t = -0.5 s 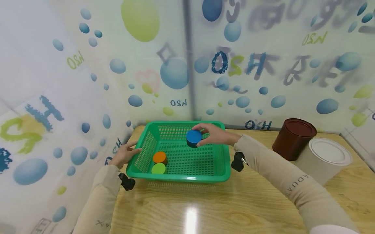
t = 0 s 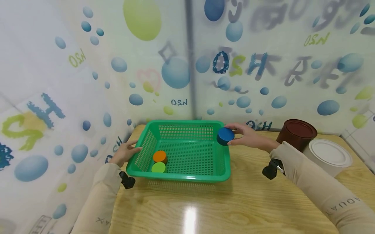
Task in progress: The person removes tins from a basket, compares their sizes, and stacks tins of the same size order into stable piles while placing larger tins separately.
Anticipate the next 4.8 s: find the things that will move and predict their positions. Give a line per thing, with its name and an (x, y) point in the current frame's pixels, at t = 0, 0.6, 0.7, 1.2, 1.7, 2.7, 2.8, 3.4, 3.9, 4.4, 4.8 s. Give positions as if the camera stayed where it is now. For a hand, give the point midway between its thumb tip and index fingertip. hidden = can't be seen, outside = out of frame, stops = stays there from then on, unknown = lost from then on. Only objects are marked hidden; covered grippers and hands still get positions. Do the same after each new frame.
small blue tin: (226, 136) (246, 146) (247, 149) (249, 159) stops
right hand: (223, 135) (243, 144) (244, 147) (246, 157) (245, 158) (250, 150) (250, 147) (235, 134) (204, 128) (180, 130) (167, 135)

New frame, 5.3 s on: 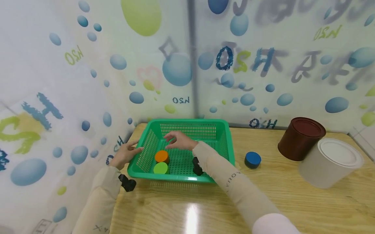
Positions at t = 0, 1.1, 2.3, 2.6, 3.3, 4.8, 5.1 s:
small orange tin: (162, 157) (162, 157) (175, 156) (181, 156) (181, 155) (195, 140) (209, 138)
right hand: (161, 144) (159, 155) (171, 155) (177, 156) (177, 154) (191, 138) (204, 137)

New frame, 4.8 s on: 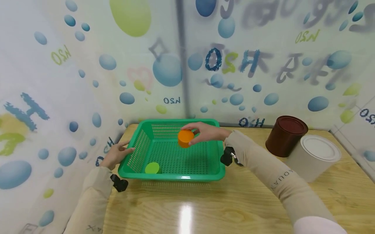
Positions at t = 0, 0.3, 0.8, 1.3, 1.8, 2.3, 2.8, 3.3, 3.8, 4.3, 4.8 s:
small orange tin: (186, 138) (198, 137) (226, 139) (243, 144) (244, 150) stops
right hand: (182, 137) (195, 136) (223, 137) (239, 141) (241, 148) (240, 149) (242, 146) (238, 131) (208, 124) (176, 126) (162, 137)

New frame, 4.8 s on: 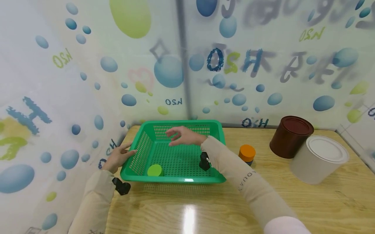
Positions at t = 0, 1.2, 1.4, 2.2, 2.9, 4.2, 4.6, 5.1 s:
small lime green tin: (155, 171) (155, 171) (155, 171) (155, 171) (160, 166) (165, 161) (166, 158) (175, 148)
right hand: (164, 139) (154, 164) (152, 167) (150, 171) (156, 164) (162, 160) (163, 157) (171, 147)

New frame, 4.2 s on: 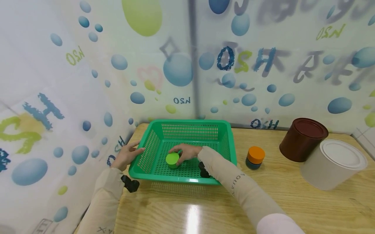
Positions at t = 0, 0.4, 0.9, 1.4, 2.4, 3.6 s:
small lime green tin: (172, 160) (174, 157) (182, 147) (205, 138) (256, 145) (258, 148)
right hand: (169, 159) (170, 156) (179, 146) (202, 137) (253, 141) (257, 145)

